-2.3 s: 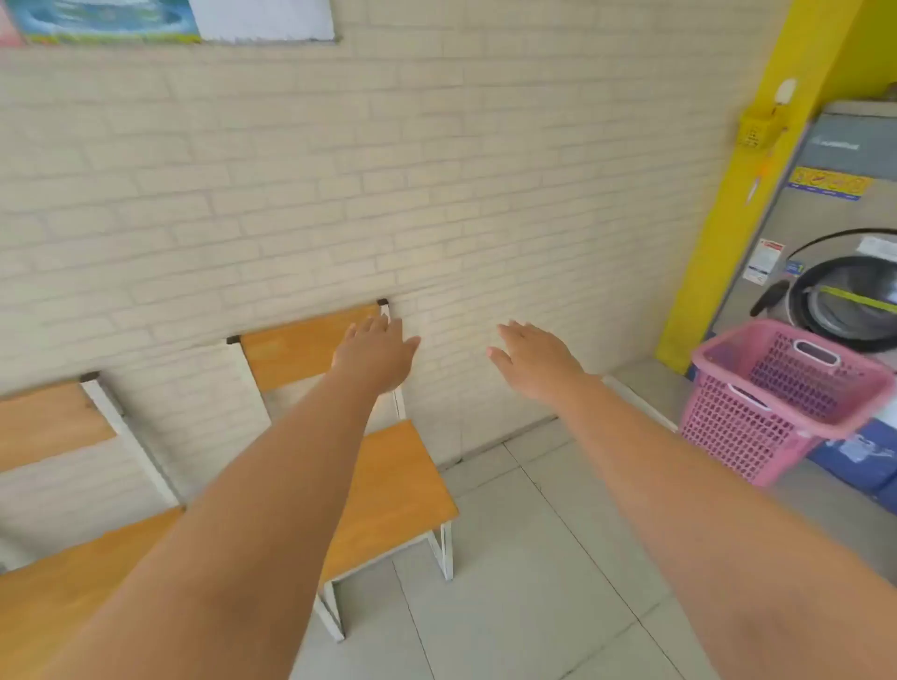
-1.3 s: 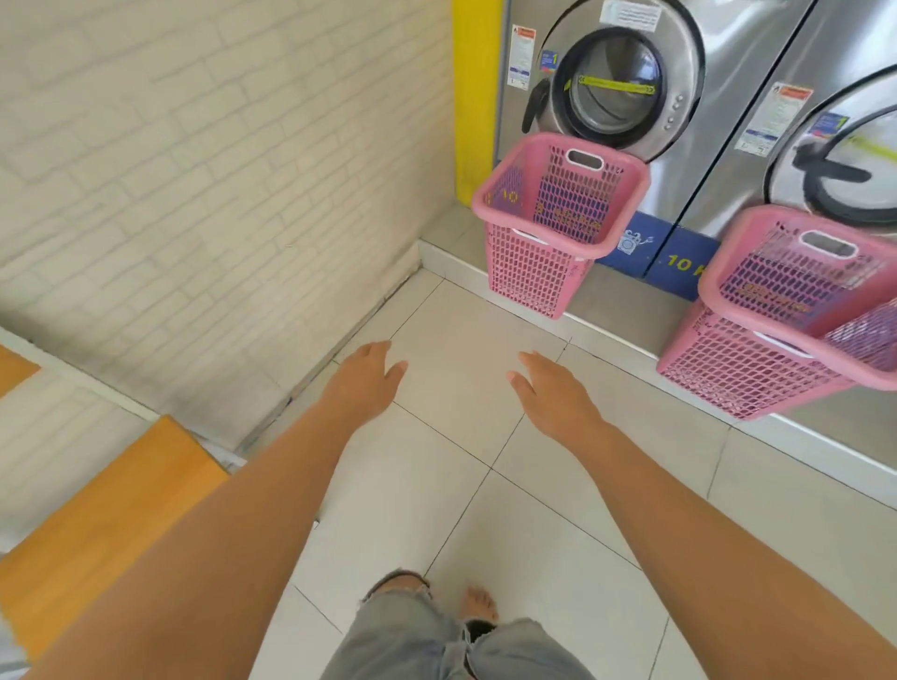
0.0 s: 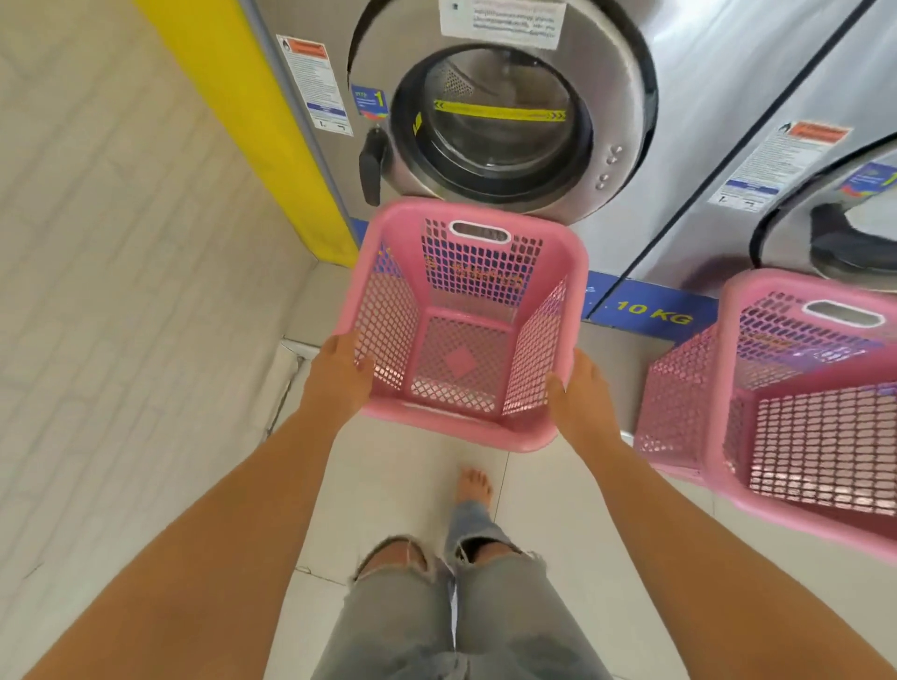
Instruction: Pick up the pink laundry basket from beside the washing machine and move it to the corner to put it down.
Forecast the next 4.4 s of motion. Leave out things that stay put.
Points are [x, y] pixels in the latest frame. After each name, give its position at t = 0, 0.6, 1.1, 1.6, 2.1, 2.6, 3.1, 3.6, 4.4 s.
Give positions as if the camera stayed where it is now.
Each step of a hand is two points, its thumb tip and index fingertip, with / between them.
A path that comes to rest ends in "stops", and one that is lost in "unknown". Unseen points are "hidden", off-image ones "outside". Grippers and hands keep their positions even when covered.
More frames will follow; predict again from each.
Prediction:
pink laundry basket: [462, 322] [462, 331] [462, 330] [443, 366] [387, 427] [252, 582] outside outside outside
left hand: [365, 355]/[359, 334] [377, 308]/[373, 281] [366, 297]/[374, 267] [336, 344]/[341, 313] [246, 478]/[239, 439] outside outside outside outside
right hand: [555, 377]/[573, 357] [548, 340]/[560, 307] [554, 340]/[555, 306] [545, 366]/[543, 329] [480, 393]/[462, 355] [302, 520]/[267, 494] [188, 626]/[147, 618] [181, 642]/[146, 639] [188, 634]/[156, 629]

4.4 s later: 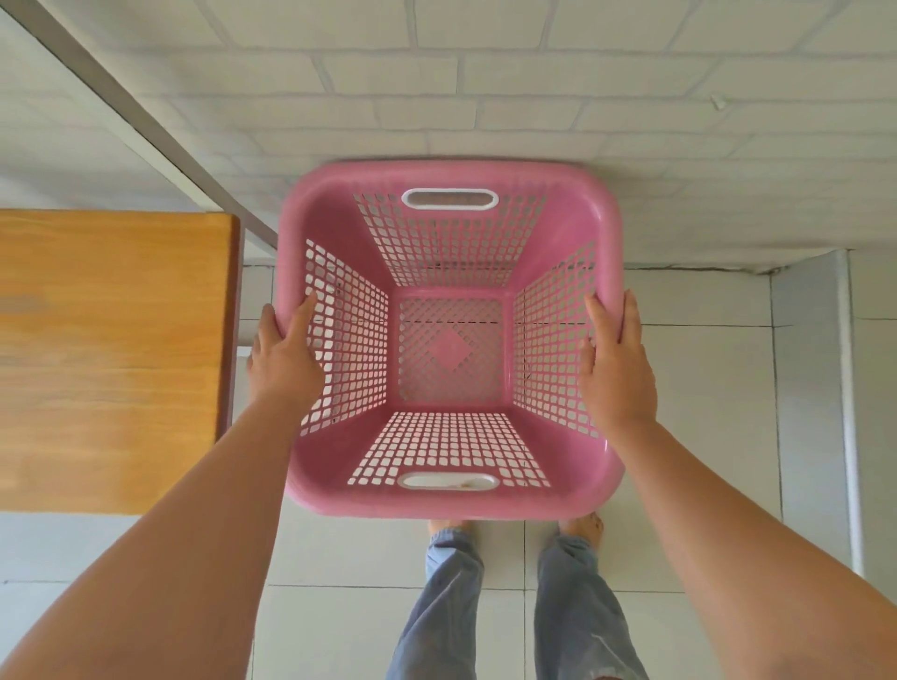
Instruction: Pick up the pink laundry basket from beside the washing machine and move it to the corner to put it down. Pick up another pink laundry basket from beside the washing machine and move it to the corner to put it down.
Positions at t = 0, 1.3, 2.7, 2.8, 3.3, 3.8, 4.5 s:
pink laundry basket: [450, 341] [425, 238] stops
left hand: [302, 353]/[308, 295] outside outside outside outside outside outside
right hand: [591, 342]/[590, 296] outside outside outside outside outside outside

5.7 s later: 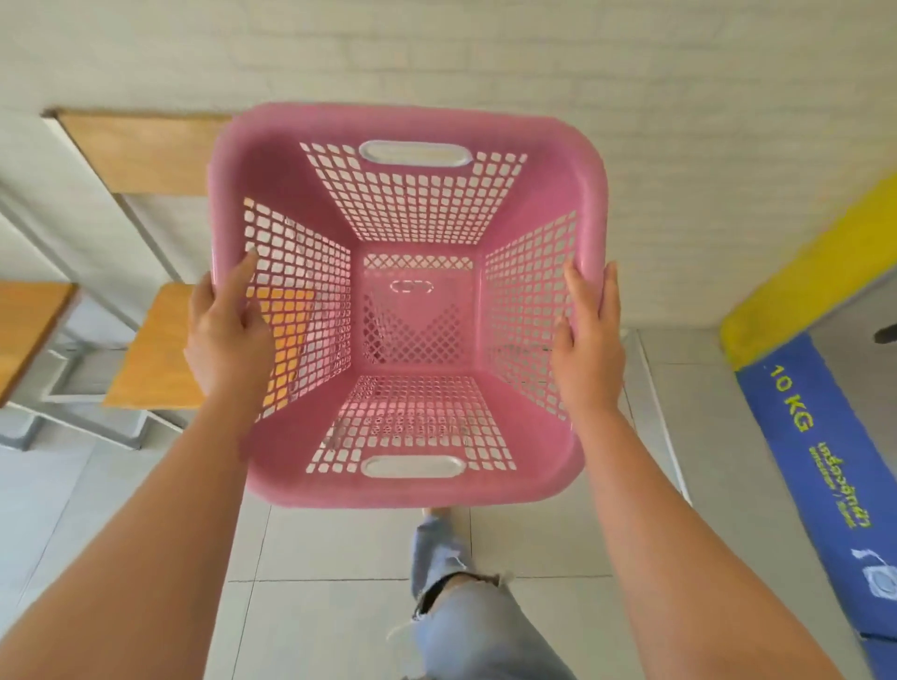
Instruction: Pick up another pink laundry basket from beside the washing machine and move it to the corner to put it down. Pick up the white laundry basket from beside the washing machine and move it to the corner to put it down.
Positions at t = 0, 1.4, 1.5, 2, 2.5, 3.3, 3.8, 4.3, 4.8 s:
pink laundry basket: [413, 306] [411, 340] stops
left hand: [249, 311]/[250, 254] [332, 321]/[339, 297] [347, 323]/[346, 300] [366, 313]/[356, 302] [380, 342]/[379, 326] [590, 616]/[596, 579] outside outside unknown
right hand: [565, 320]/[568, 266] [480, 326]/[476, 301] [477, 335]/[476, 315] [472, 326]/[483, 314] [492, 397]/[514, 386] outside outside unknown

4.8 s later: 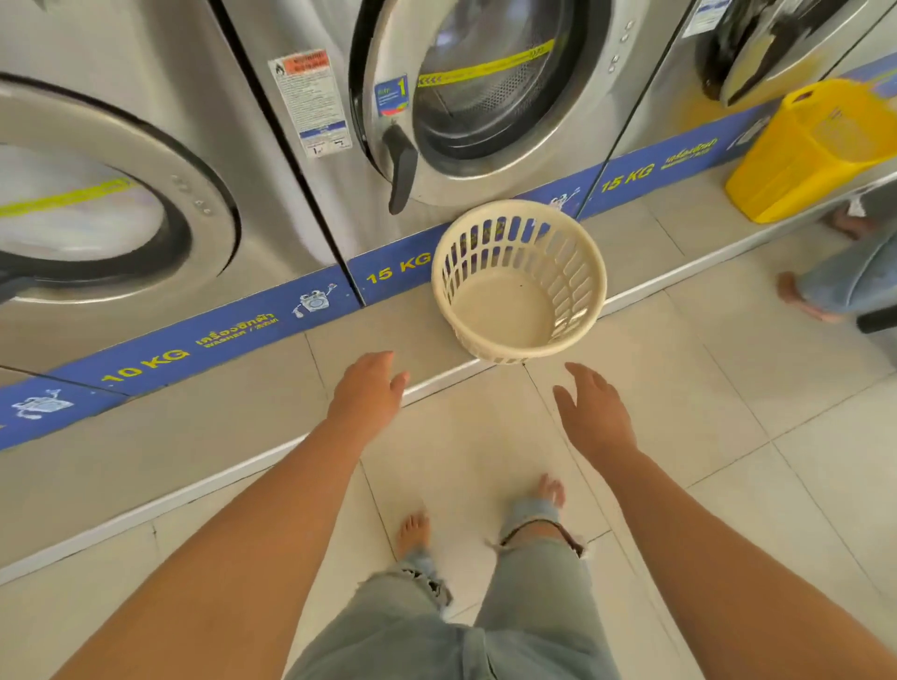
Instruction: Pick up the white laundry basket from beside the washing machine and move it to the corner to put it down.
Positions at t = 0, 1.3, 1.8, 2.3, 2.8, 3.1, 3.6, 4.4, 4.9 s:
round white laundry basket: [516, 283] [510, 291] [496, 316] [410, 428] [198, 652] outside outside outside outside
left hand: [401, 373]/[388, 353] [455, 308]/[444, 292] [429, 343]/[420, 320] [315, 522]/[296, 487] outside outside outside outside outside
right hand: [561, 387]/[570, 366] [585, 260]/[575, 238] [576, 270]/[559, 247] [488, 347]/[454, 322] [260, 502]/[199, 494] [83, 577]/[11, 589] outside outside outside

